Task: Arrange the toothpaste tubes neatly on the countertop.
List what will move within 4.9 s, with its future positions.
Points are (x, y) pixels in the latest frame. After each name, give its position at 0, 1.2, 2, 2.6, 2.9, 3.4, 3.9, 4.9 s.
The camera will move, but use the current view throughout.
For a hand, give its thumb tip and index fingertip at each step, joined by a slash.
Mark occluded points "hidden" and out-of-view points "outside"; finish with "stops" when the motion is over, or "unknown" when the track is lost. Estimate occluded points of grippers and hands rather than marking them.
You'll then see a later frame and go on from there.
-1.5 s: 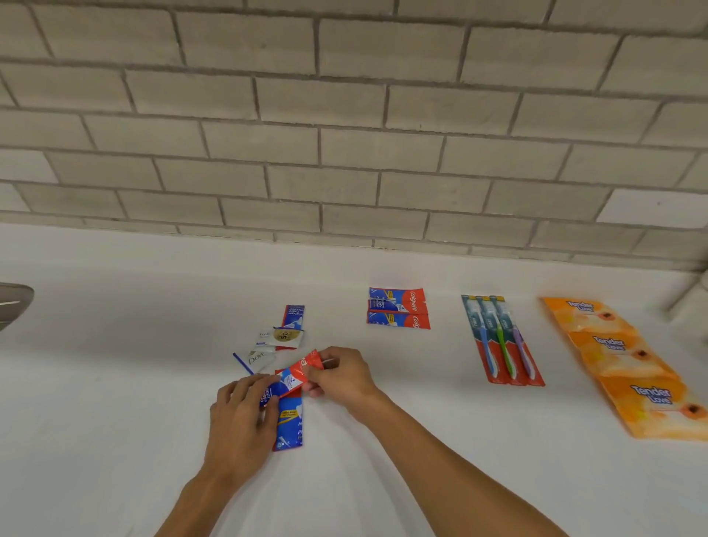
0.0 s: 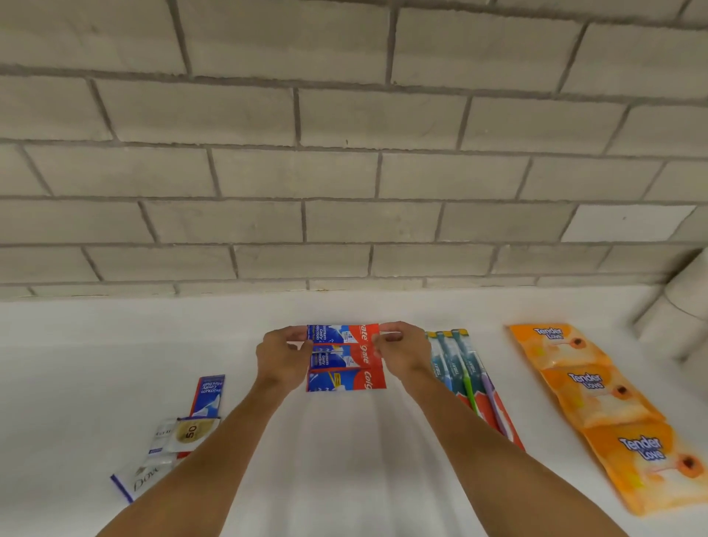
red and blue Colgate sachet with yellow label: outside outside outside outside outside (248, 483) (307, 420) (345, 361)
left hand: (310, 336)/(301, 328) (312, 343)/(303, 333) (247, 379)/(255, 372) (166, 496)/(175, 482) (174, 501)/(182, 490) (228, 525)/(234, 505) (262, 429)/(267, 410) (312, 367)/(309, 356)
right hand: (377, 333)/(381, 332) (373, 330)/(381, 330) (263, 423)/(264, 415) outside/(206, 475) (194, 522)/(212, 493) (267, 450)/(269, 437) (346, 412)/(354, 401) (384, 349)/(384, 348)

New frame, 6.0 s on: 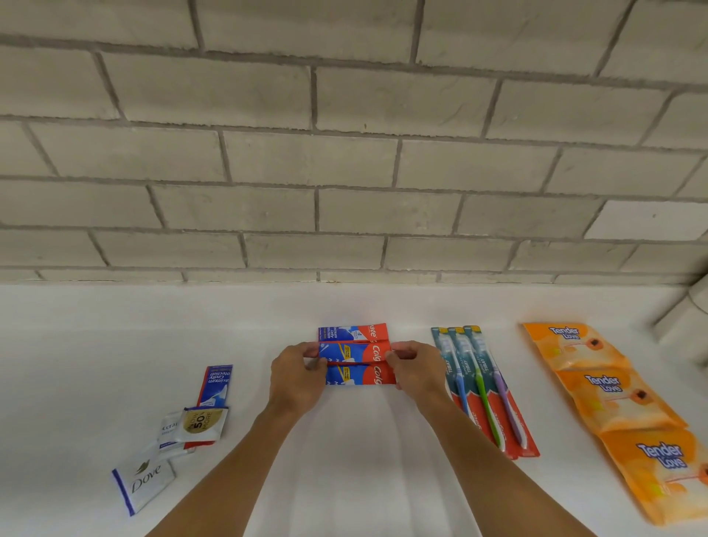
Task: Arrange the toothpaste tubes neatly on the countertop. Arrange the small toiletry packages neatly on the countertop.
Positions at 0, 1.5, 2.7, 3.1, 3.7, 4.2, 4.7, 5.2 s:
red and blue Colgate toothpaste sachet: (214, 395) (228, 382) (303, 408) (351, 385) (356, 370) stops
small white sachet with gold circle: (201, 423) (201, 423) (201, 423) (201, 423) (201, 423) (201, 423) (201, 423) (249, 486)
left hand: (325, 355)/(316, 345) (232, 391)/(210, 387) (296, 395)/(291, 393) (311, 382)/(303, 379) (324, 378)/(320, 369) (328, 376)/(317, 366) (299, 390)/(299, 377) (225, 486)/(236, 461)
right hand: (386, 349)/(390, 347) (297, 462)/(287, 439) (318, 427)/(327, 416) (374, 380)/(386, 379) (392, 365)/(396, 361) (390, 364)/(398, 363) (380, 381)/(385, 376) (249, 506)/(245, 488)

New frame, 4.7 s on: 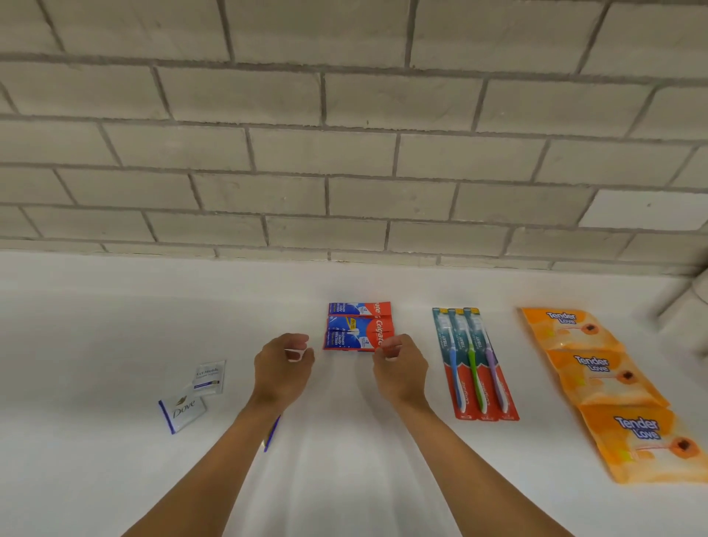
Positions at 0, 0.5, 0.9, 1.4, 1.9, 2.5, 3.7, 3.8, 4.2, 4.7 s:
small white sachet with gold circle: (271, 433) (259, 426) (262, 408) (269, 348) (281, 315) (282, 310) (267, 313) (267, 313) (267, 313) (274, 307)
small white sachet with printed text: (209, 376) (209, 376) (209, 376) (209, 376) (209, 376) (209, 376) (200, 380) (205, 376) (230, 353) (248, 324)
left hand: (308, 350)/(308, 339) (244, 417)/(254, 400) (253, 413)/(266, 396) (255, 358)/(271, 341) (266, 323)/(280, 308) (267, 318)/(279, 300) (192, 383)/(204, 366) (201, 379)/(212, 363) (222, 360)/(238, 351) (244, 330)/(258, 319)
right hand: (379, 348)/(383, 344) (262, 433)/(260, 420) (258, 410)/(255, 403) (277, 353)/(272, 344) (287, 323)/(283, 314) (288, 317)/(288, 308) (217, 390)/(204, 381) (221, 387)/(210, 378) (238, 362)/(233, 356) (280, 320)/(278, 310)

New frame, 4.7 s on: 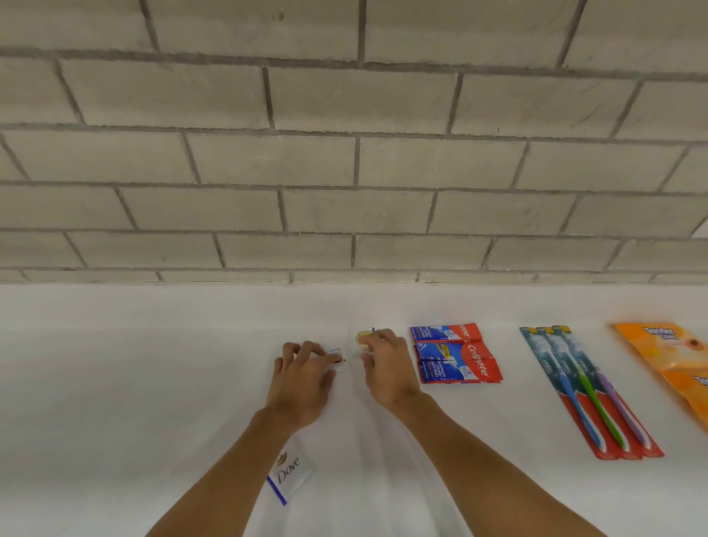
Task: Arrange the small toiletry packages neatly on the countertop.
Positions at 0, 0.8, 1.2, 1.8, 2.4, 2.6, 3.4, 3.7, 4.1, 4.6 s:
small white sachet with printed text: (334, 358) (342, 340) stops
white Dove sachet with blue edge: (288, 472) (288, 472) (288, 472) (288, 472) (288, 472) (288, 472) (284, 455) (295, 396) (307, 353) (312, 340)
left hand: (331, 365)/(341, 351) (332, 348)/(343, 334) (332, 347)/(344, 333) (333, 349)/(343, 329) (312, 373)/(326, 357) (289, 402)/(304, 385) (284, 449)/(294, 424) (290, 407)/(303, 386) (299, 368)/(312, 351) (306, 352)/(317, 336)
right hand: (368, 351)/(361, 339) (368, 344)/(363, 328) (369, 344)/(363, 331) (368, 345)/(362, 332) (350, 382)/(330, 378) (324, 433)/(303, 429) (317, 453)/(305, 443) (344, 399)/(331, 388) (352, 366)/(345, 344) (353, 359)/(343, 345)

